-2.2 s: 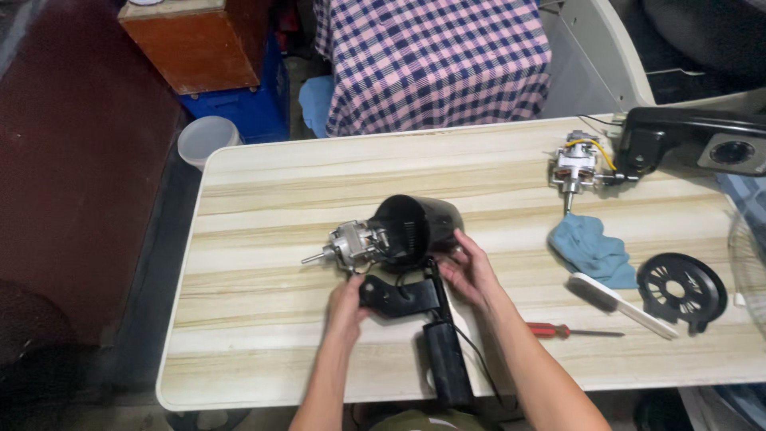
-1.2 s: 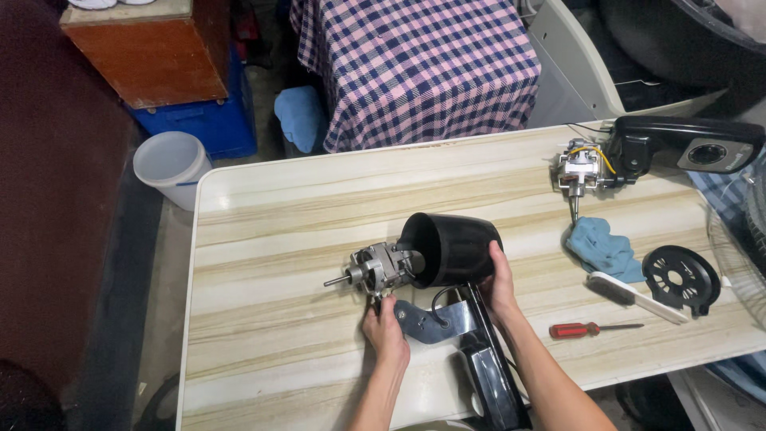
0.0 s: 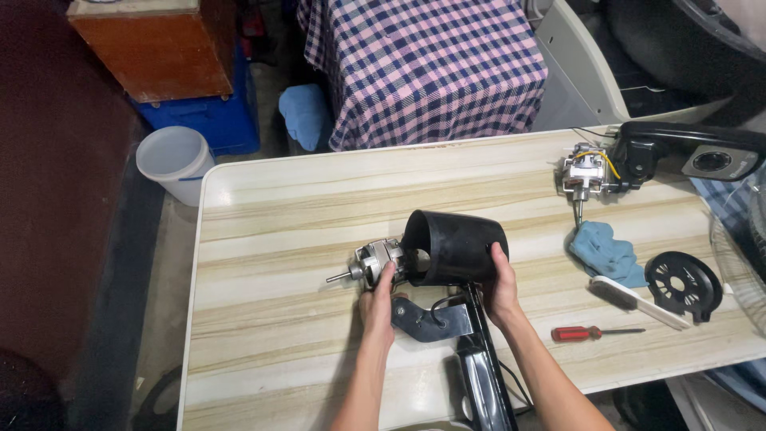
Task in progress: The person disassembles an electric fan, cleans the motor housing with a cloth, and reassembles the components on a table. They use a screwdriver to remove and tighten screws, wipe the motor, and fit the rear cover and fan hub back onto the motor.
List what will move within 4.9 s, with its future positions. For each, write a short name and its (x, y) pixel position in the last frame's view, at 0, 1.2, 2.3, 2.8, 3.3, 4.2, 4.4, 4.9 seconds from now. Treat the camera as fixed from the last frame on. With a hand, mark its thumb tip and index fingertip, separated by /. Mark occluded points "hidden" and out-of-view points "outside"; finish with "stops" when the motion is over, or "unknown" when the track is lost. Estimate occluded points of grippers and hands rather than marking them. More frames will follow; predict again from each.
black fan base with neck and motor: (440, 321) (461, 317) (457, 317) (442, 321) (443, 321) (452, 331) (452, 334) (460, 336)
black vented motor housing: (455, 248) (502, 260) (458, 229) (425, 247) (427, 249) (423, 255) stops
left hand: (390, 265)/(392, 270) (411, 264)/(401, 262) (414, 251)/(413, 251) (393, 265)/(396, 273) (384, 261)/(382, 280) (393, 295)/(390, 297) (393, 294)/(391, 302) (440, 281)/(441, 293)
right hand: (497, 245)/(472, 240) (552, 291)/(546, 225) (497, 236)/(478, 230) (455, 246)/(456, 252) (456, 250)/(470, 260) (443, 271)/(447, 265) (443, 269)/(457, 254) (441, 264)/(454, 240)

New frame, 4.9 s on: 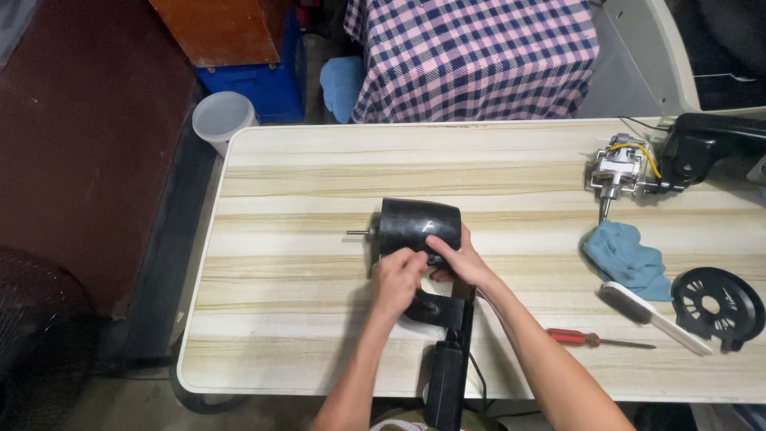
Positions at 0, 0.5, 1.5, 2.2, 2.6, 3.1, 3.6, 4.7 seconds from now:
black fan base with neck and motor: (438, 311) (435, 304) (432, 307) (460, 303) (453, 304) (447, 304) stops
black vented motor housing: (420, 232) (416, 227) (414, 230) (501, 223) (480, 217) (466, 220) (457, 218) (464, 214)
left hand: (423, 254)/(424, 266) (394, 275)/(395, 273) (400, 273)/(400, 270) (468, 291)/(437, 277) (468, 292)/(437, 276) (460, 292)/(436, 277) (455, 288)/(434, 275) (457, 280)/(438, 270)
right hand: (431, 239)/(454, 219) (425, 247)/(449, 227) (427, 243)/(436, 246) (517, 217)/(488, 219) (510, 221)/(470, 221) (490, 226)/(455, 232) (483, 226)/(446, 234) (490, 221)/(454, 230)

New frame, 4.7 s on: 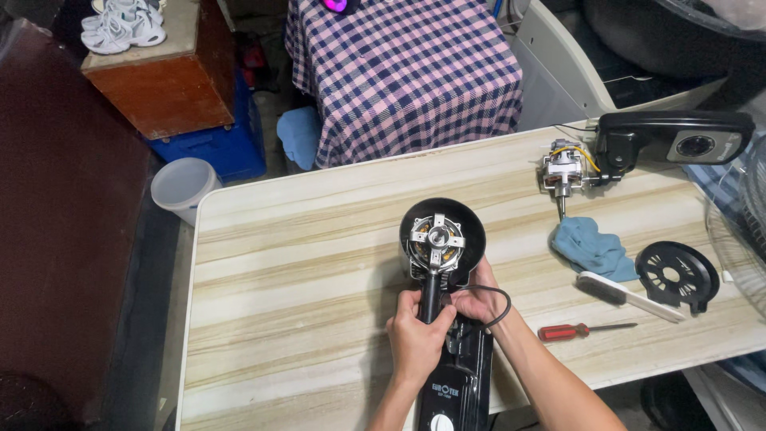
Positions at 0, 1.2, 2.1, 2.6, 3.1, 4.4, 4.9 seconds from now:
black fan base with neck and motor: (445, 326) (454, 324) (448, 326) (448, 341) (462, 345) (458, 352) (442, 345)
black vented motor housing: (443, 239) (457, 241) (424, 246) (429, 258) (447, 255) (453, 256) (445, 258)
left hand: (451, 305)/(430, 299) (472, 311)/(438, 294) (396, 285)/(415, 283) (404, 294)/(429, 301) (421, 293)/(442, 301) (390, 308)/(396, 305) (452, 301)/(428, 223)
right hand: (468, 241)/(436, 257) (476, 245)/(450, 255) (469, 272)/(468, 248) (464, 273)/(437, 286) (489, 269)/(443, 256) (479, 271)/(463, 254) (445, 306)/(477, 250)

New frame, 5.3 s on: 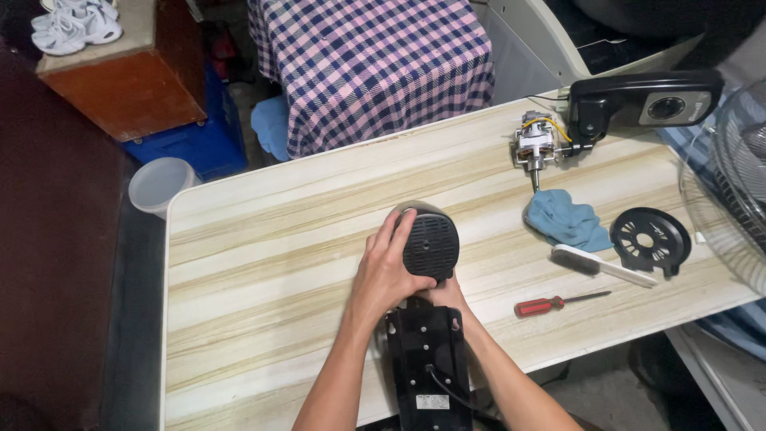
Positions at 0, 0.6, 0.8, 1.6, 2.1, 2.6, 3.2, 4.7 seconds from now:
black fan base with neck and motor: (423, 333) (418, 334) (405, 335) (409, 337) (410, 337) (412, 339) (409, 336) outside
black vented motor housing: (423, 243) (419, 243) (403, 246) (409, 246) (405, 247) (409, 247) (414, 245) outside
left hand: (430, 290)/(411, 212) (427, 291)/(400, 213) (412, 289)/(382, 214) (413, 289)/(397, 209) (410, 290)/(390, 209) (414, 287)/(395, 208) (433, 282)/(415, 204) (643, 239)/(651, 235)
right hand: (409, 290)/(416, 258) (405, 277)/(420, 249) (397, 285)/(425, 241) (400, 298)/(411, 262) (400, 297)/(402, 266) (401, 298)/(404, 269) (403, 291)/(404, 272) (697, 403)/(691, 397)

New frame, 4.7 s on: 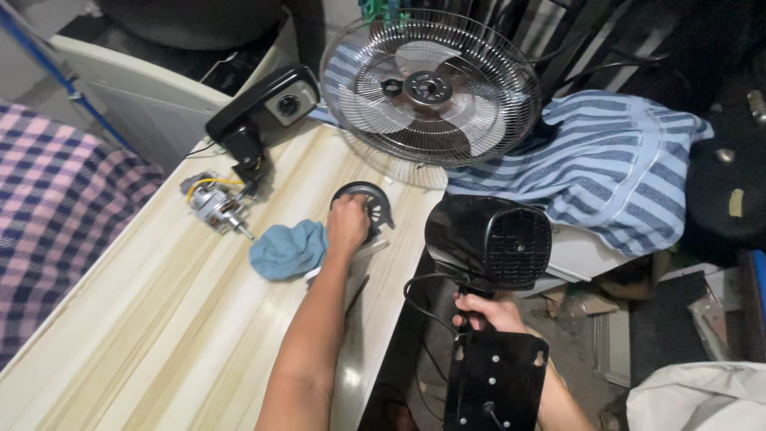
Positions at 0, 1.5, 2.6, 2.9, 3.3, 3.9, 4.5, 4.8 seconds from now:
black fan base with neck and motor: (493, 350) (420, 350) outside outside outside outside outside outside
black vented motor housing: (488, 243) (396, 243) (187, 425) (189, 423) (224, 377) (223, 381) (190, 424) (186, 423)
red-handled screwdriver: (348, 311) (322, 336) outside outside outside hidden hidden hidden
round black slotted cover plate: (363, 210) (319, 215) stops
left hand: (361, 209)/(364, 201) (320, 353)/(318, 338) outside outside/(126, 429) outside outside outside/(126, 415) outside/(125, 416)
right hand: (461, 301)/(458, 297) (388, 306)/(392, 295) outside/(241, 416) outside/(244, 414) outside/(244, 405) outside/(247, 417) outside/(239, 417) outside/(230, 416)

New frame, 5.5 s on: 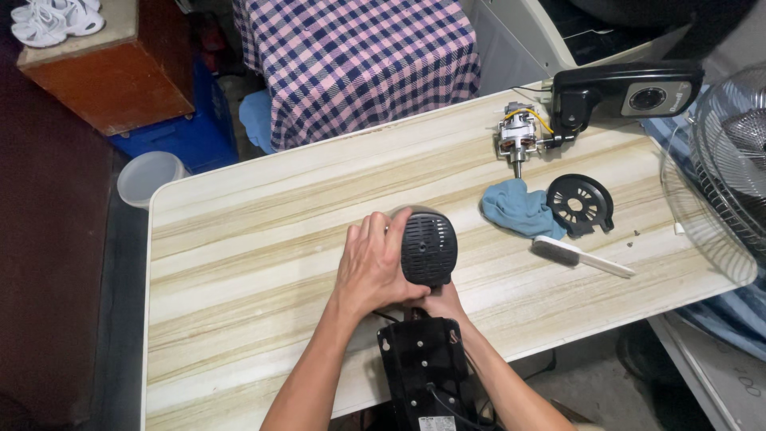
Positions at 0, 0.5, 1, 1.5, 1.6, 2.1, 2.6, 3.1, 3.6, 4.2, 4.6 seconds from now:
black fan base with neck and motor: (421, 341) (424, 342) (421, 341) (423, 342) (421, 342) (418, 343) (420, 342) (419, 342) (426, 343) (432, 356) (436, 359)
left hand: (422, 293)/(406, 210) (430, 293)/(415, 208) (426, 290)/(407, 205) (427, 290)/(407, 203) (427, 288)/(406, 203) (422, 291)/(399, 206) (422, 291)/(394, 200) (367, 227)/(372, 195) (410, 233)/(389, 207) (426, 287)/(392, 215) (426, 297)/(394, 215)
right hand: (406, 301)/(409, 272) (409, 294)/(410, 273) (405, 300)/(411, 275) (405, 301)/(409, 282) (403, 301)/(408, 278) (404, 302)/(408, 271) (404, 301)/(410, 276) (405, 302)/(410, 278) (408, 303)/(410, 276) (414, 310)/(414, 281) (415, 316)/(417, 280)

